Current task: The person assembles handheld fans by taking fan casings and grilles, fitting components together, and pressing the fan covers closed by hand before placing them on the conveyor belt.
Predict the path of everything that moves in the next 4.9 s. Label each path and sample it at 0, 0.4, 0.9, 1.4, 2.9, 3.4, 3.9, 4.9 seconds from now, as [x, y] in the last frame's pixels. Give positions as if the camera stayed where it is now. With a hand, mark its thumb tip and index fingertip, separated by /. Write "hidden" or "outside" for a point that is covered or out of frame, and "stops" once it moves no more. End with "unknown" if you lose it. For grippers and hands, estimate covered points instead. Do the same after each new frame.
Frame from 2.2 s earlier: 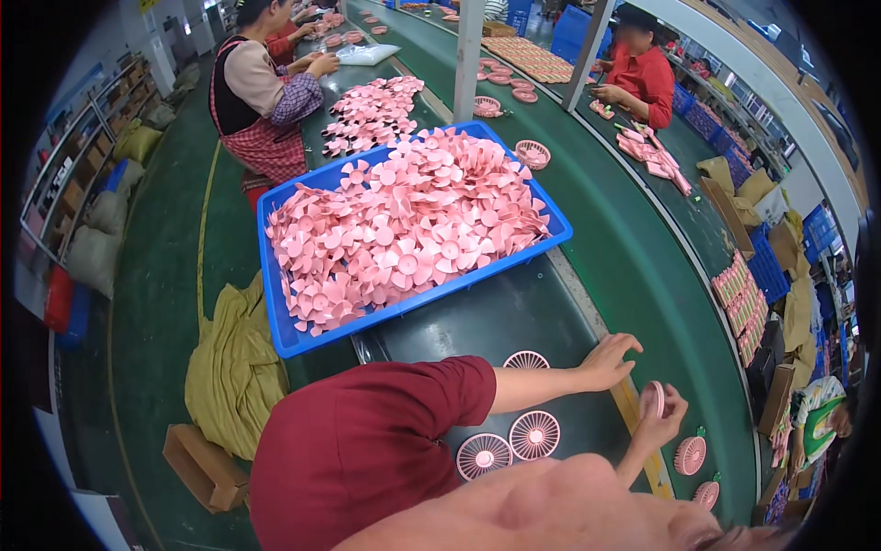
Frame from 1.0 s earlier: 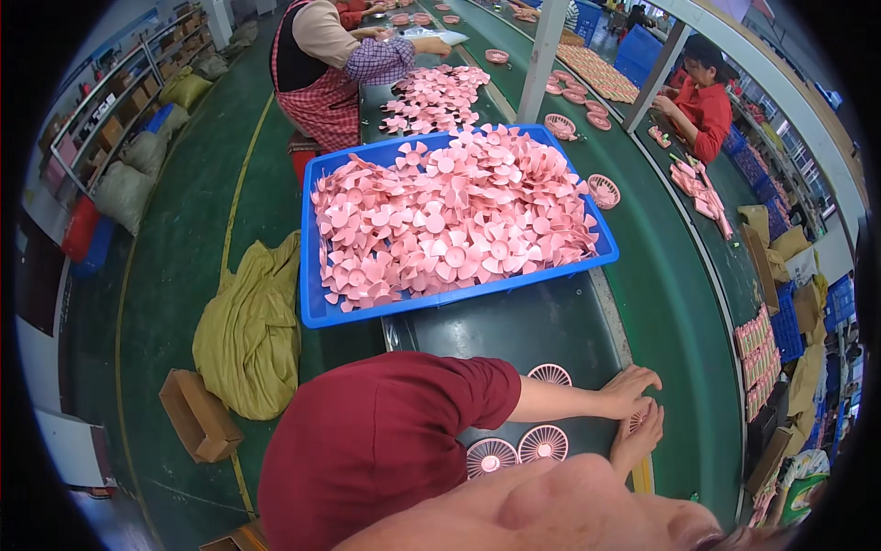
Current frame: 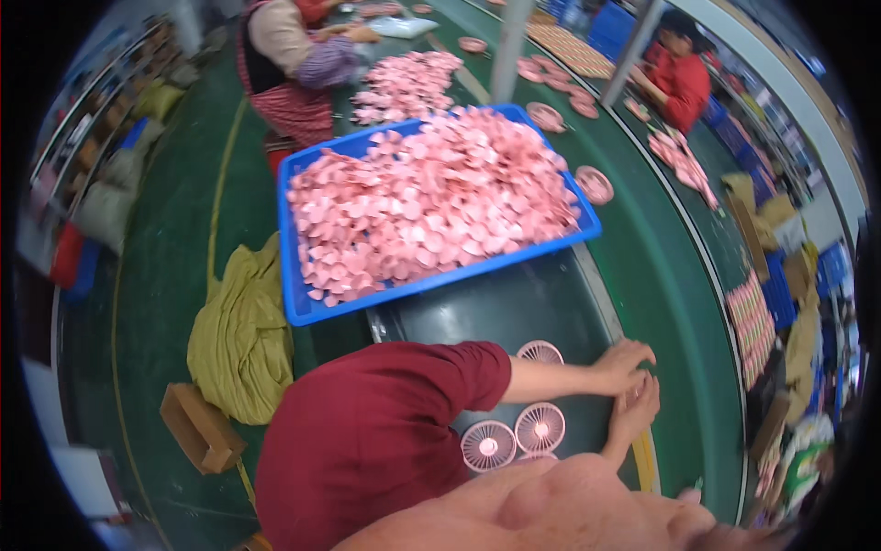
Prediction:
pink round fan grille: [635, 391] [635, 385] [639, 388] [650, 394] [672, 412] [694, 495] stops
pink fan casing with blades: [593, 185] [593, 185] [609, 200] [667, 301] [673, 411] [692, 496] stops
pink fan casing with blades: [545, 117] [545, 117] [545, 117] [545, 117] [545, 117] [586, 167] [601, 189] [641, 297]
pink round fan grille: [540, 357] [540, 357] [540, 357] [540, 357] [540, 357] [540, 357] [540, 367] [578, 361]
left hand: [638, 375]/[647, 361] [665, 347]/[674, 332] [611, 213]/[622, 209] [636, 271]/[641, 254] [648, 379]/[666, 351] [592, 182]/[590, 157] [582, 190]/[595, 168] [624, 256]/[625, 251]
right hand: [619, 388]/[647, 374] [616, 381]/[643, 371] [613, 383]/[641, 373] [621, 383]/[652, 374] [677, 402]/[684, 393] [528, 395]/[556, 354] [520, 391]/[546, 360] [550, 376]/[591, 349]

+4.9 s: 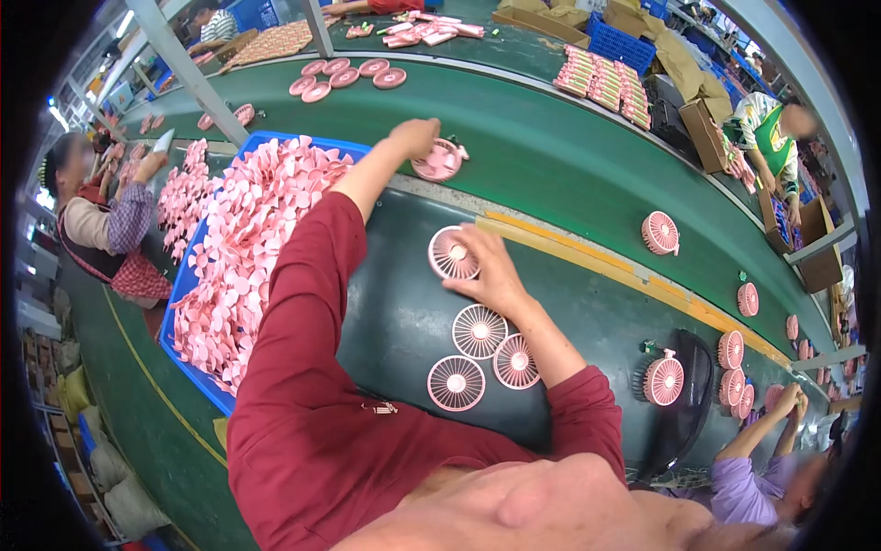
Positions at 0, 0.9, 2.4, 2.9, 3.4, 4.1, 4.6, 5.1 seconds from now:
pink fan casing with blades: [438, 160] [537, 258] hidden hidden hidden hidden hidden hidden
pink round fan grille: [454, 253] [484, 222] hidden hidden hidden hidden hidden hidden
left hand: [426, 139]/[424, 135] [454, 191]/[483, 191] [538, 359]/[550, 379] [527, 393]/[532, 404] [474, 419]/[478, 416] [533, 457]/[520, 427] [537, 434]/[519, 410] [547, 390]/[534, 379]
right hand: [445, 286]/[452, 235] [467, 247]/[495, 191] [565, 210]/[570, 197] [565, 209]/[570, 197] [561, 208]/[565, 197] [555, 207]/[558, 201] [563, 208]/[564, 202] [566, 208]/[568, 203]

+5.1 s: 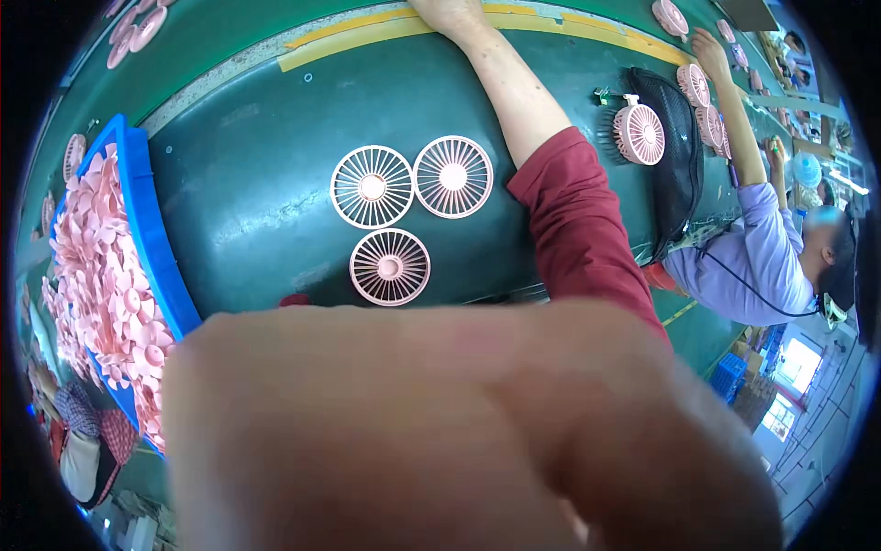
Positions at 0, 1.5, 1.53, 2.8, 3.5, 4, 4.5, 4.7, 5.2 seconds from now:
pink round fan grille: hidden hidden hidden outside outside outside outside outside [333, 144]
pink round fan grille: hidden hidden hidden hidden hidden hidden outside outside [283, 71]
left hand: [550, 313]/[519, 346] [377, 464]/[375, 469] [383, 481]/[381, 485] [335, 378]/[390, 323] [308, 95]/[305, 77] [352, 45]/[337, 37] [344, 42]/[335, 44] [328, 37]/[329, 39] [231, 63]/[230, 47]
right hand: outside outside outside [397, 7]/outside [415, 6]/outside outside outside outside [323, 35]/[325, 36]

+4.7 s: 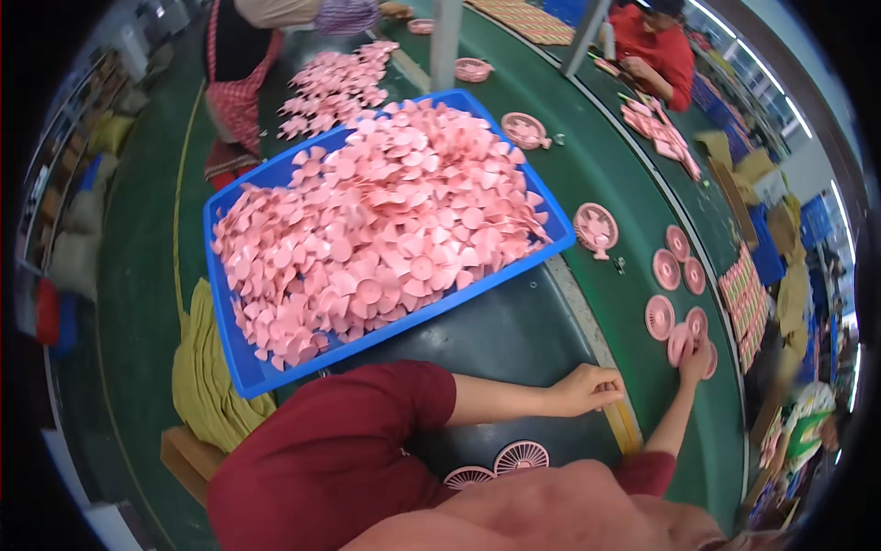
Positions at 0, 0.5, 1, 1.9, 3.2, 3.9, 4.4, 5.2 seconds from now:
pink fan casing with blades: [596, 227] [596, 227] [596, 227] hidden [634, 430] [656, 457] [655, 445] [671, 421]
pink round fan grille: [677, 242] [677, 242] [677, 242] [652, 379] hidden hidden hidden [601, 417]
pink round fan grille: [694, 274] [694, 274] [698, 292] [587, 462] stops
pink round fan grille: [666, 269] [666, 269] [671, 289] [552, 415] stops
pink round fan grille: [679, 343] [547, 434] stops
pink round fan grille: [697, 326] [590, 375] [577, 399] stops
pink round fan grille: [706, 360] [706, 360] [706, 360] [706, 360] [636, 442] [674, 456] [659, 432] [674, 419]
left hand: [613, 395]/[611, 392] [600, 340]/[609, 331] [603, 357]/[609, 350] [633, 285]/[650, 268] [620, 368]/[612, 364] [614, 325]/[634, 344] [624, 339]/[640, 337] [624, 340]/[625, 322]
right hand: [684, 335]/[689, 330] [613, 388]/[611, 386] [671, 284]/[680, 280] [620, 363]/[647, 339] [633, 399]/[635, 394] [617, 368]/[632, 374] [616, 371]/[648, 352] [643, 365]/[662, 351]

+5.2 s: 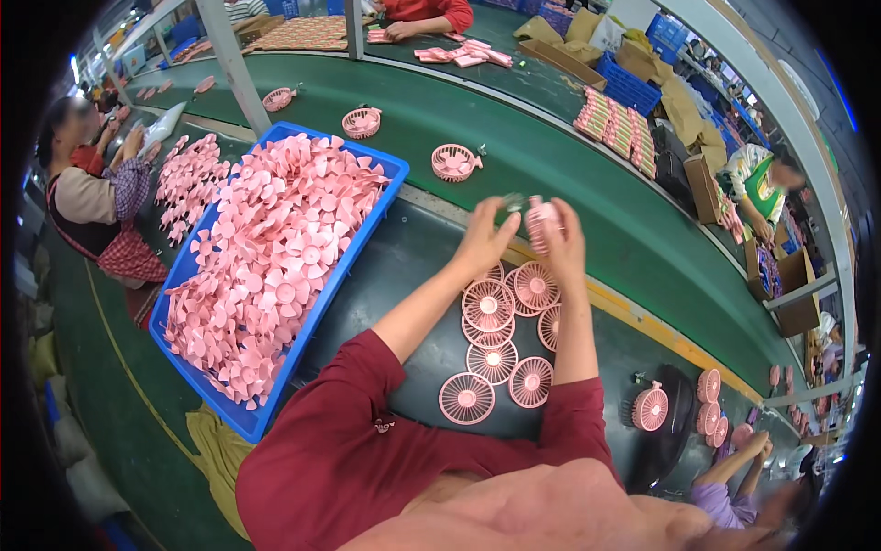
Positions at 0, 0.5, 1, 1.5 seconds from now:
pink fan casing with blades: [538, 225] [645, 279] stops
pink fan casing with blades: [454, 163] [470, 172] [498, 208] [529, 249]
pink round fan grille: [537, 285] [531, 289] [556, 247] [525, 244]
pink round fan grille: [546, 225] [646, 277] stops
left hand: [505, 213]/[500, 202] [456, 166]/[449, 157] [475, 185]/[486, 186] [501, 213]/[529, 221]
right hand: [538, 222]/[550, 203] [517, 294]/[525, 255] [551, 242]/[563, 237] [502, 258]/[522, 231]

